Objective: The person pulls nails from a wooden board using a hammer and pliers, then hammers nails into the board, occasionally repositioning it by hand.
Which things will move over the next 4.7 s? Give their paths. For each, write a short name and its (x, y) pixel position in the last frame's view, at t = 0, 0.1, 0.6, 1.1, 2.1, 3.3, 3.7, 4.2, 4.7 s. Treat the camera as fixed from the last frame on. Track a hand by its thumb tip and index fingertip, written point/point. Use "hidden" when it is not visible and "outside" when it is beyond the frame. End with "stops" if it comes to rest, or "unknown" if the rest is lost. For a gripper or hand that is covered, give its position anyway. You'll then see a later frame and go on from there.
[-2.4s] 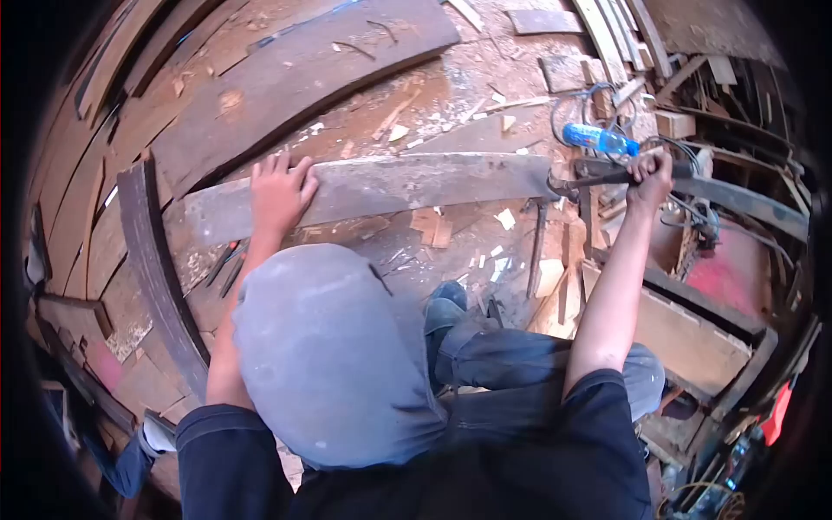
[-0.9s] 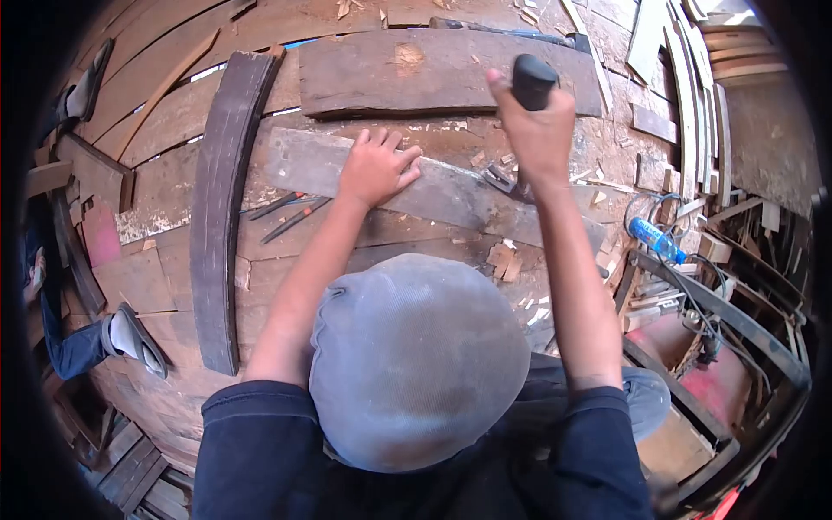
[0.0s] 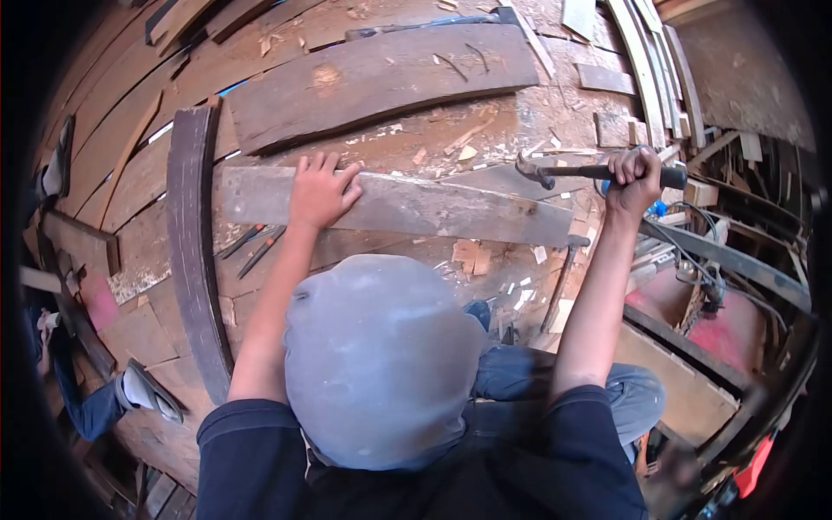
claw hammer with black grip: (591, 173) (606, 172) (711, 215) (596, 261) (514, 262) (514, 262) (518, 262) (523, 263) (579, 293)
long weathered gray wooden board: (400, 205) (405, 204) (419, 204) stops
left hand: (355, 182)/(354, 168) (355, 182)/(353, 168) (557, 209)/(564, 177) (503, 163)/(492, 160) (537, 183)/(563, 176) (532, 271)/(549, 226) (452, 285)/(476, 225) (471, 282)/(502, 233) (481, 309)/(512, 252)
right hand: (646, 146)/(642, 173) (663, 147)/(659, 173) (800, 208)/(788, 250) (642, 249)/(637, 275) (596, 239)/(595, 235) (550, 130)/(556, 126) (515, 111)/(524, 97) (532, 260)/(546, 256) (595, 275)/(593, 276)

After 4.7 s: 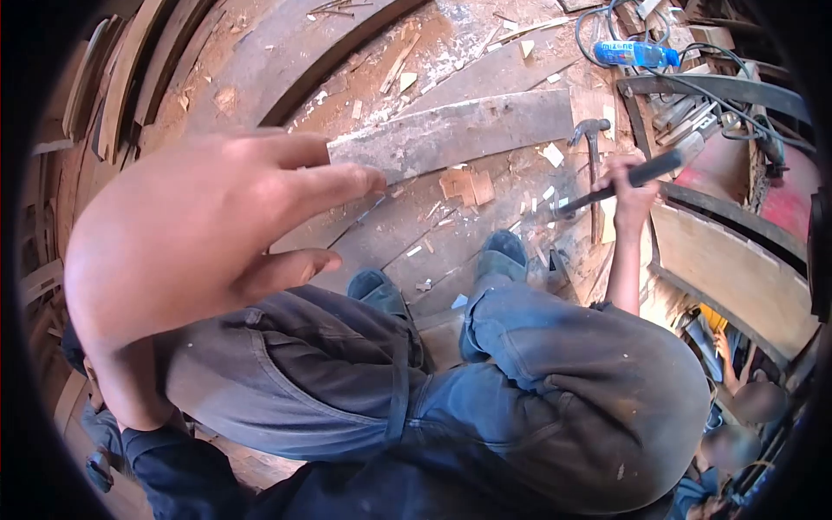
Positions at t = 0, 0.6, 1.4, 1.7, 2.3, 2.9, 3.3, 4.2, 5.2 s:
claw hammer with black grip: (614, 187) (545, 108) (536, 158) (548, 155) (592, 172) (578, 132) (544, 165) (539, 178) (513, 189)
long weathered gray wooden board: (397, 147) (397, 147) (397, 147) (383, 155) (388, 173) stops
left hand: (326, 272)/(367, 174) (275, 279)/(290, 182) (284, 173)/(305, 116) (311, 196)/(302, 150) (313, 180)/(310, 151) stops
right hand: (612, 157)/(612, 160) (555, 155)/(556, 148) (563, 230)/(554, 212) (577, 222)/(570, 199) (630, 205)/(616, 181) (593, 136)/(604, 129) (484, 214)/(512, 196) (492, 245)/(512, 245) (453, 261)/(459, 250)

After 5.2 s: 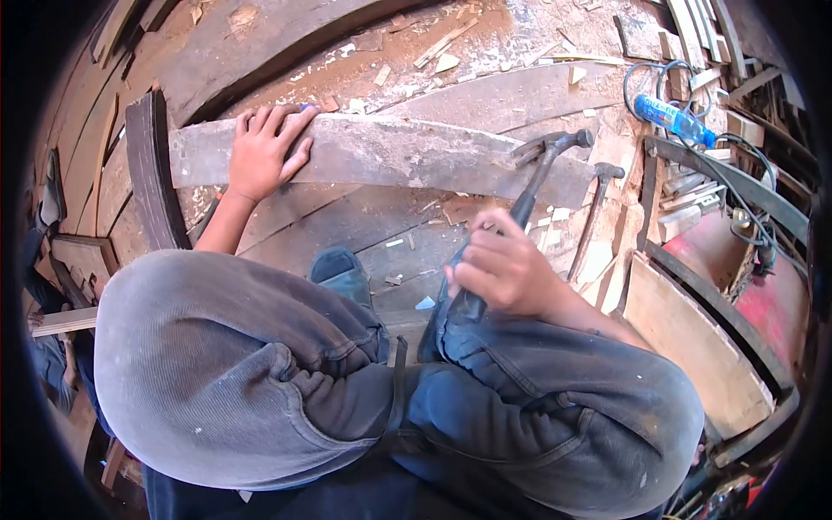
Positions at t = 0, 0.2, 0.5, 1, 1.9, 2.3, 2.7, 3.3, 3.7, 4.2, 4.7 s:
claw hammer with black grip: (520, 212) (525, 217) (526, 221) (528, 242) (580, 229) (603, 199) (582, 166) (593, 157) (591, 152) (596, 150) (603, 164)
right hand: (455, 283)/(466, 274) (470, 306)/(474, 292) (477, 312)/(493, 298) (475, 335)/(487, 317) (571, 262)/(583, 274) (640, 162)/(642, 156) (635, 90)/(635, 100) (665, 104)/(662, 109) (661, 94)/(659, 101) (661, 93)/(658, 114) (693, 140)/(675, 164)

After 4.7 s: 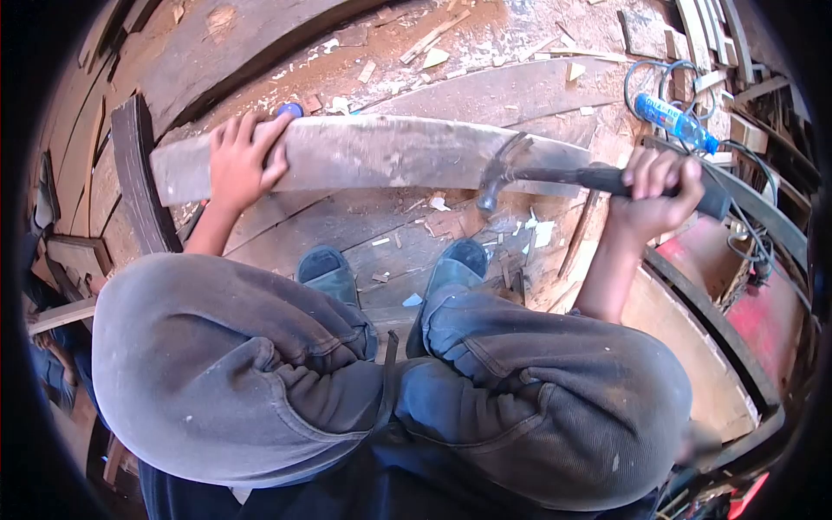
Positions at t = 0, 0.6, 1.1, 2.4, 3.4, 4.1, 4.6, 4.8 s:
claw hammer with black grip: (595, 178) (601, 170) (588, 134) (716, 169) (591, 181) (579, 182) (572, 184) (572, 192)
right hand: (696, 160)/(674, 184) (684, 137)/(673, 161) (654, 66)/(653, 96) (771, 156)/(760, 174) (709, 179)/(700, 187) (665, 215)/(670, 205) (638, 222)/(645, 202) (592, 251)/(600, 245)

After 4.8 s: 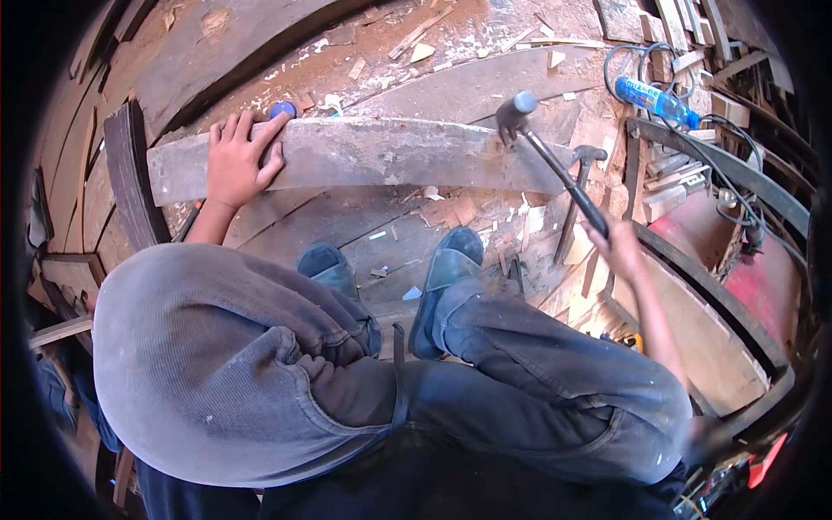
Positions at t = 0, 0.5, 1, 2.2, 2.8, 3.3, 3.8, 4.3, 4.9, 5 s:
claw hammer with black grip: (562, 173) (534, 187) (539, 180) (537, 212) (538, 218) (512, 209) (554, 178) (631, 140) (630, 171) (628, 179)
left hand: (275, 145)/(285, 112) (275, 146)/(285, 112) (276, 146)/(287, 111) (277, 147)/(288, 113) (278, 145)/(285, 112) (320, 189)/(340, 119) (317, 192)/(336, 119) (315, 193)/(336, 121) (472, 145)/(472, 142) (475, 149)/(465, 158)
right hand: (587, 227)/(593, 222) (540, 248)/(547, 245) (556, 240)/(569, 234) (554, 291)/(562, 251) (563, 326)/(548, 290) (496, 337)/(488, 319) (565, 270)/(582, 266) (717, 145)/(710, 163) (774, 225)/(762, 246) (773, 231)/(757, 254)

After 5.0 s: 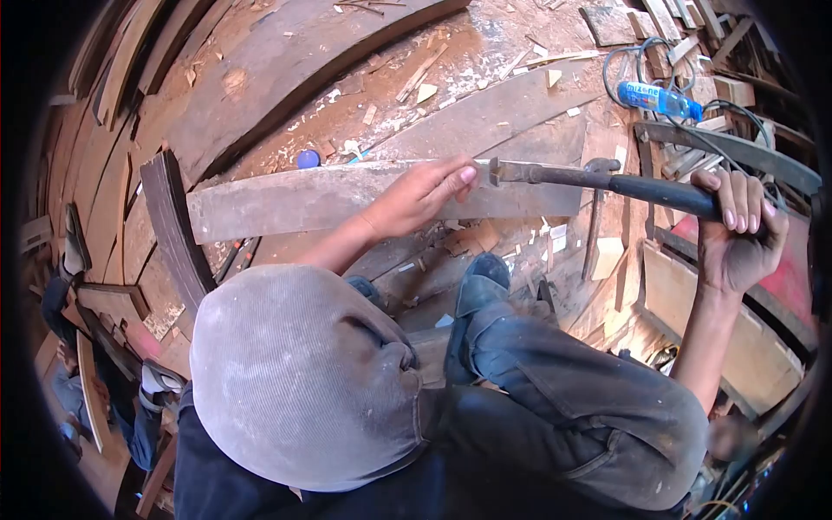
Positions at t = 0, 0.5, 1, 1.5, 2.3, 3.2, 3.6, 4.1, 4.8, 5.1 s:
claw hammer with black grip: (618, 185) (605, 208) (619, 209) (602, 237) (543, 238) (300, 262) (532, 192) (573, 219) (531, 246) (527, 250)
rusty nail: (478, 169) (472, 162) outside hidden hidden hidden hidden hidden hidden hidden
left hand: (474, 180)/(469, 188) (463, 156)/(455, 182) outside (301, 233)/(306, 162) (405, 202)/(405, 189) (289, 169)/(272, 147) (283, 167)/(269, 148) (434, 203)/(439, 172) (424, 234)/(431, 221) (429, 250)/(434, 240)
right hand: (772, 204)/(761, 233) (727, 231)/(707, 259) (706, 230)/(690, 253) (604, 246)/(610, 259) (508, 249)/(539, 249) (299, 291)/(304, 268) (584, 200)/(589, 204) (638, 244)/(630, 242) (599, 287)/(601, 273) (588, 281)/(593, 273)

